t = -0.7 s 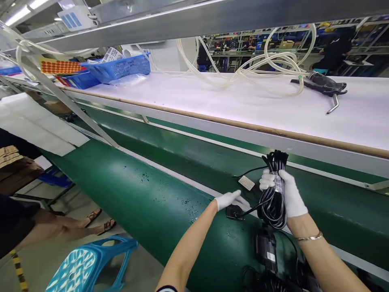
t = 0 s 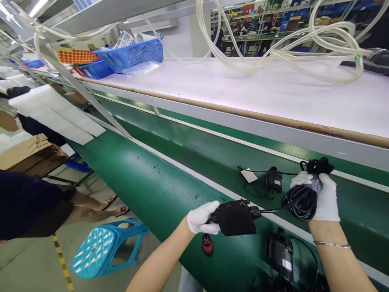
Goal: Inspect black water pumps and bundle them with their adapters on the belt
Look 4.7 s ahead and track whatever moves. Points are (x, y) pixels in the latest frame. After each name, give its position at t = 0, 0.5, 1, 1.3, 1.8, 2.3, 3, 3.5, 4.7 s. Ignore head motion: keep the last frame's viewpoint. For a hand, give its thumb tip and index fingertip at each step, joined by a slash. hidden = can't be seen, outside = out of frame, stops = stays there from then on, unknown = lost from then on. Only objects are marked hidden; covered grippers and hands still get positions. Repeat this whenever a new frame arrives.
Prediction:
black adapter with cable and red plug: (236, 217) (232, 188) (221, 171) (214, 173) (198, 168) (179, 167) (169, 161) (166, 157) (159, 151)
left hand: (217, 200)/(225, 226) (220, 177)/(231, 202) (222, 170)/(231, 187) (216, 170)/(227, 185) (204, 161)/(205, 177) (197, 173)/(202, 171) (193, 176)/(195, 170) (188, 175)/(189, 167) (173, 164)/(178, 164)
right hand: (317, 176)/(314, 175) (248, 161)/(246, 166) (225, 159)/(222, 151) (219, 164)/(218, 154) (218, 173)/(221, 170) (213, 170)/(215, 172) (207, 162)/(203, 163) (200, 175)/(199, 159) (197, 163)/(192, 151)

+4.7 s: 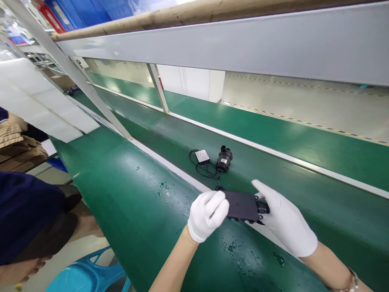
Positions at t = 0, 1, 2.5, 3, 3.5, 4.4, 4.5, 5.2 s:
black water pump: (224, 160) (224, 160) hidden outside stops
left hand: (214, 200)/(228, 204) (179, 125)/(174, 128) unknown

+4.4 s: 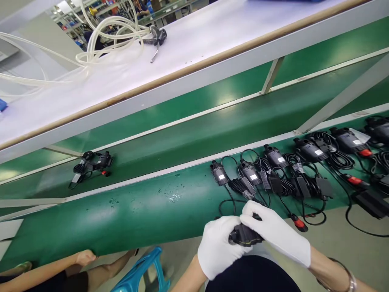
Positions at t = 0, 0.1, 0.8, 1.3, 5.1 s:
black water pump: (219, 174) (219, 174) (219, 174) (219, 174) (277, 157)
black adapter with cable and red plug: (246, 234) (248, 234) (248, 241) (271, 215) (120, 211)
left hand: (248, 241)/(245, 228) (248, 243)/(245, 227) (229, 224)/(228, 239) (193, 228)/(227, 246) (219, 182)/(221, 169)
right hand: (242, 218)/(251, 222) (243, 214)/(254, 223) (249, 223)/(241, 222) (272, 203)/(264, 193) (264, 161)/(249, 151)

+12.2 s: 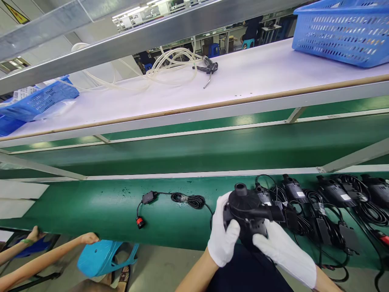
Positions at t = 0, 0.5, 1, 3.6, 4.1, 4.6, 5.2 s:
black water pump: (246, 215) (245, 236) (245, 237) hidden hidden (258, 150) (258, 150)
control box with white label: hidden hidden hidden (233, 207) (234, 192) (248, 161) (230, 154)
left hand: (236, 220)/(235, 195) (246, 248)/(226, 221) (248, 250)/(225, 223) (229, 222)/(221, 203) (237, 208)/(226, 191) (254, 184)/(235, 158) (237, 172)/(231, 164)
right hand: (242, 230)/(243, 237) (245, 253)/(235, 207) (253, 256)/(236, 209) unknown

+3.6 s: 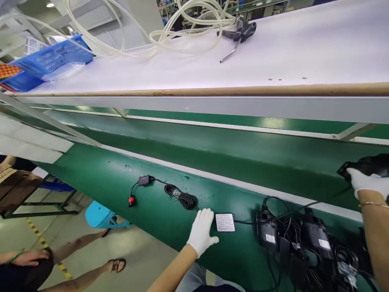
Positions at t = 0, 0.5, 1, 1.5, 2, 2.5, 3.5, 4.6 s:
black adapter with cable and red plug: (144, 180) (144, 180) (144, 180) (144, 180) (144, 180) (144, 180) (176, 168) (169, 160)
control box with white label: (225, 222) (229, 215) (258, 198) (230, 180) (247, 145) (215, 153) (157, 145) (157, 145)
left hand: (215, 237)/(213, 213) (227, 233)/(221, 206) (257, 227)/(241, 175) (238, 195)/(234, 180) (206, 181)/(203, 168) (142, 215)/(139, 208) (182, 172)/(187, 173) (178, 166)/(180, 166)

